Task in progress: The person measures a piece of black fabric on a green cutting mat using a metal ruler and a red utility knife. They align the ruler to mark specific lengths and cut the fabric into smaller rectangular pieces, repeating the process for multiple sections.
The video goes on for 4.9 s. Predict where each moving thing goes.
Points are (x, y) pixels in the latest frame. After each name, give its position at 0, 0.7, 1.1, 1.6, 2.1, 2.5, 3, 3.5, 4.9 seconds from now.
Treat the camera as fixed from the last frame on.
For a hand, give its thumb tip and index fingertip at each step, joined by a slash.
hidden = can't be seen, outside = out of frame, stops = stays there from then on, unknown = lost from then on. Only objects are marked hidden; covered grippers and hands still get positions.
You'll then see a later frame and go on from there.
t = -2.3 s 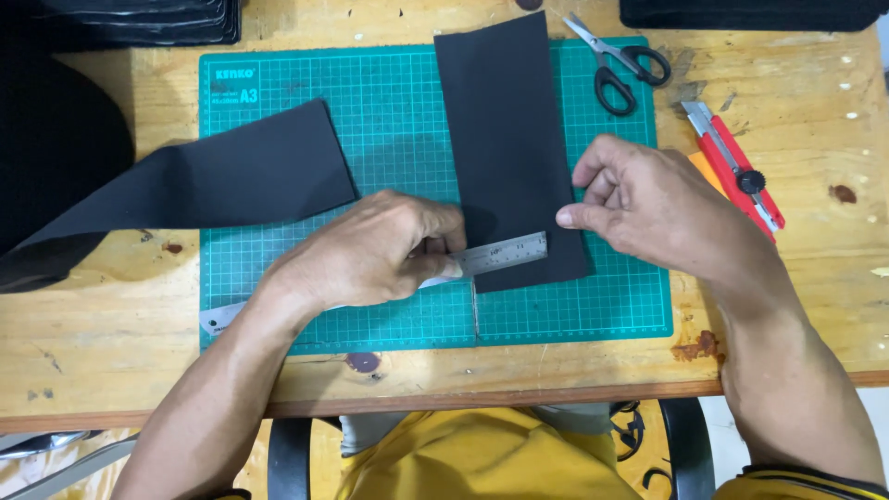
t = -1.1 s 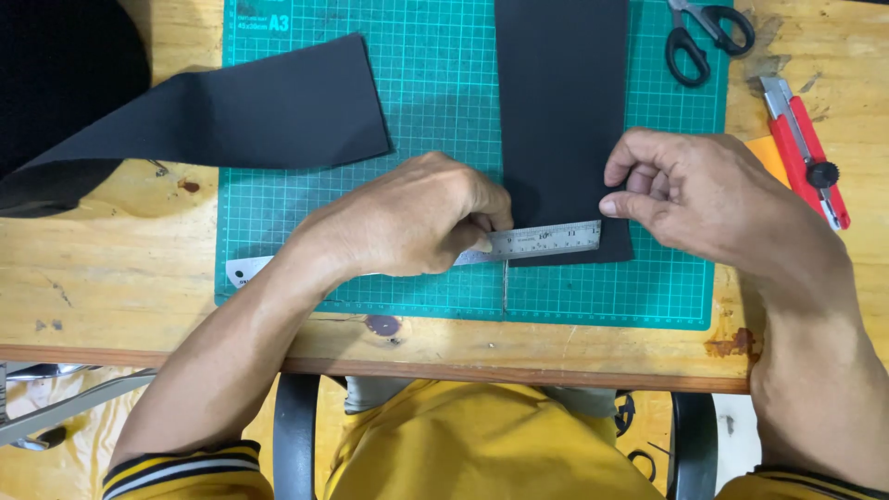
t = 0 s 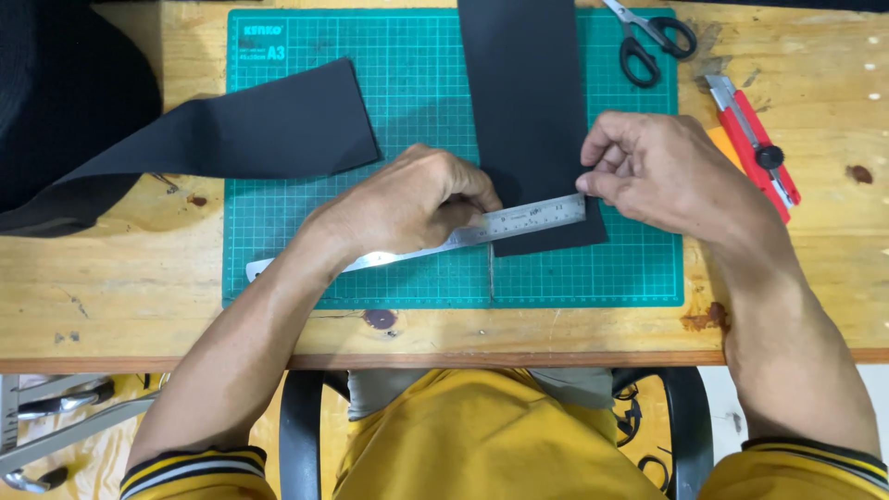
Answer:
metal ruler: (417, 246) (419, 252) (419, 248) (420, 251) (422, 250) (422, 253) (423, 254) (425, 255) (440, 253)
left hand: (474, 211)/(496, 222) (481, 222)/(498, 226) (482, 223)/(497, 227) (485, 233)/(495, 232) (474, 236)/(497, 233) (476, 239)/(499, 232) (478, 241)/(499, 236) (480, 246)/(500, 236) (479, 236)/(507, 240)
right hand: (580, 185)/(587, 179) (583, 195)/(586, 202) (579, 202)/(584, 205) (581, 229)/(586, 218) (582, 227)/(593, 226) (584, 230)/(594, 230) (582, 229)/(590, 232) (586, 231)/(594, 232) (587, 233)/(597, 232)

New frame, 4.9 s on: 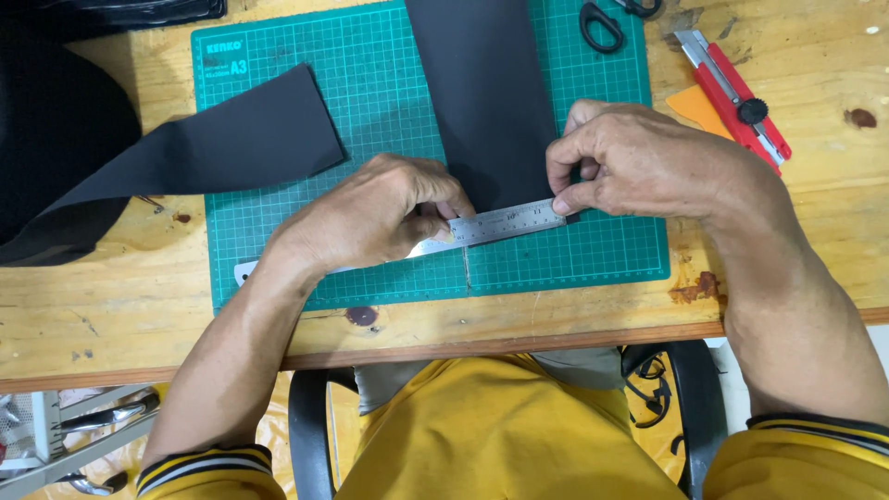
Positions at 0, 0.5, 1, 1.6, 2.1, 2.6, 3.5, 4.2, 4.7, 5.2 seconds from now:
left hand: (445, 226)/(472, 228) (441, 231)/(466, 218) (445, 238)/(463, 228) (445, 235)/(460, 227) (446, 239)/(463, 222) (448, 262)/(465, 226) stops

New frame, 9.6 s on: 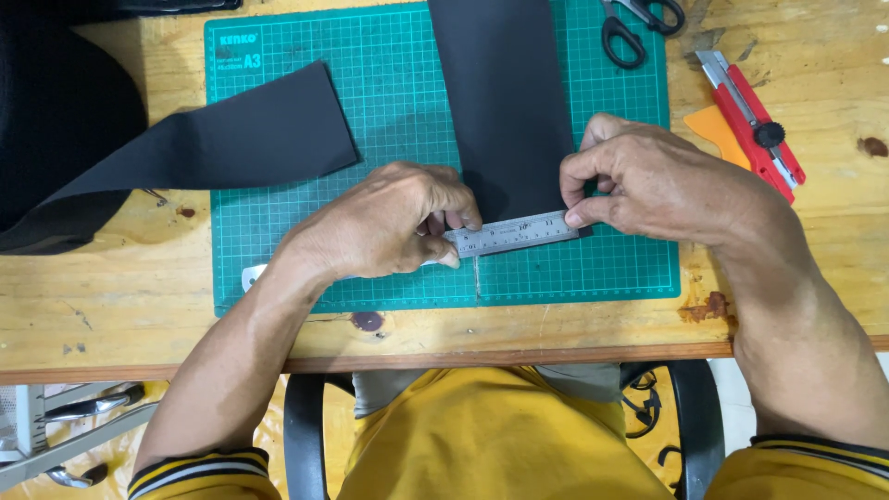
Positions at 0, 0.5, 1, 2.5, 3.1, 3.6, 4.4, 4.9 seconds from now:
red utility knife: (751, 122) (751, 122) (751, 122) (635, 273) (626, 276) (613, 282) stops
left hand: (451, 260)/(474, 233) (451, 260)/(475, 231) (521, 234)/(501, 235) (538, 229)/(578, 219) stops
right hand: (568, 223)/(580, 224) (567, 226)/(581, 225) (568, 225)/(582, 209) (620, 295)/(620, 237) (609, 295)/(608, 240) (596, 298)/(603, 241) (583, 340)/(598, 242) (600, 306)/(604, 238)

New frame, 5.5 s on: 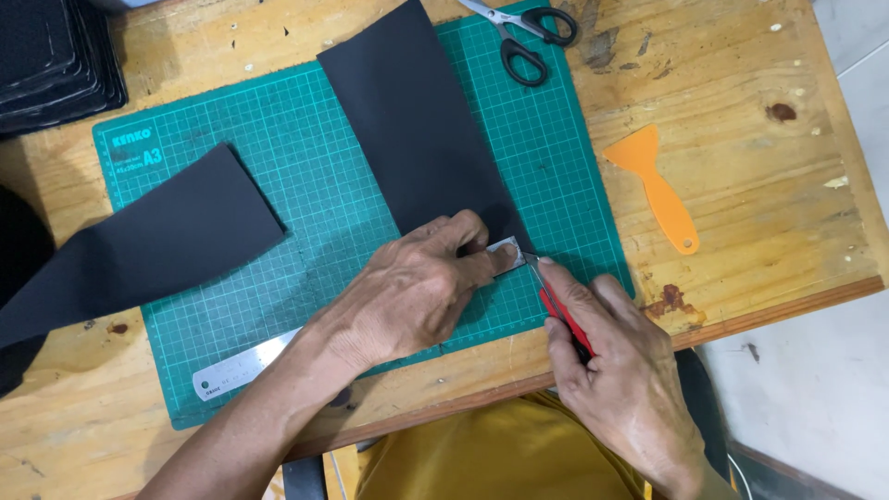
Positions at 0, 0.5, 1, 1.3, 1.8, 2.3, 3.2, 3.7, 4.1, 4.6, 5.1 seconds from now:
metal ruler: (358, 317) (357, 317) (360, 316) (358, 317) (356, 318) (354, 320) (292, 260) (296, 227) (308, 216) (302, 213) (299, 210)
rectangular black fabric piece: (418, 142) (418, 142) (418, 142) (418, 142) (418, 142) (418, 142) (500, 282) stops
red utility knife: (561, 311) (569, 316) (577, 320) (672, 157) (703, 164) stops
left hand: (480, 267)/(518, 250) (479, 269)/(517, 250) (480, 264)/(519, 245) (482, 271)/(520, 246) (474, 274)/(515, 249) (470, 284)/(477, 248) (392, 192)/(410, 165) (404, 174)/(422, 146) (402, 161)/(408, 132) (353, 176)/(376, 171) (345, 172)/(371, 168)
right hand: (551, 318)/(541, 257) (548, 353)/(540, 263) (581, 351)/(563, 269) (665, 175)/(671, 112) (538, 253)/(530, 247) (542, 247)/(523, 249) (606, 397)/(586, 370) (479, 142)/(456, 117) (464, 149)/(448, 129) (465, 138)/(446, 115) (471, 125)/(450, 113)

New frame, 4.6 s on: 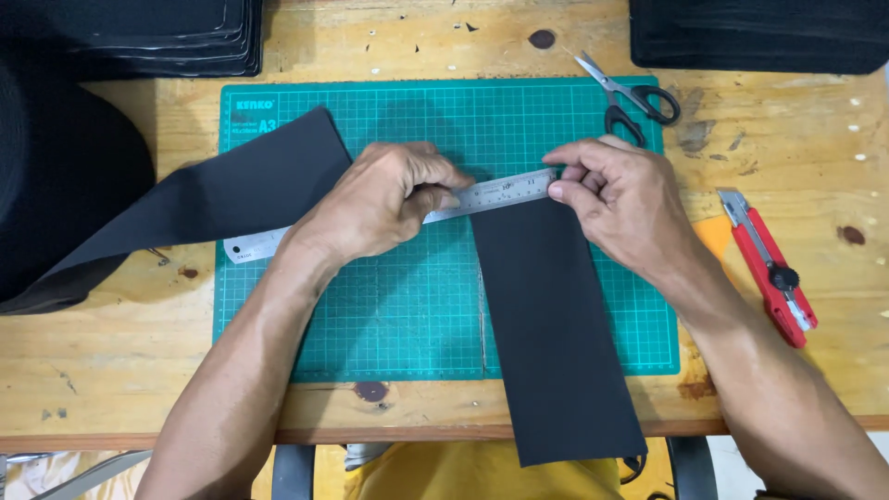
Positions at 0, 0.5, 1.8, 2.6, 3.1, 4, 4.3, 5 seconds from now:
left hand: (450, 196)/(473, 197) (446, 191)/(471, 193) (449, 192)/(478, 187) (449, 195)/(476, 186) (448, 194)/(478, 180) (447, 194)/(477, 180) (449, 196)/(478, 182) (437, 204)/(489, 194)
right hand: (555, 187)/(545, 162) (565, 177)/(551, 162) (580, 185)/(571, 156) (564, 187)/(554, 163) (557, 190)/(552, 159) (563, 187)/(552, 159) (565, 189)/(550, 181) (557, 203)/(539, 205)

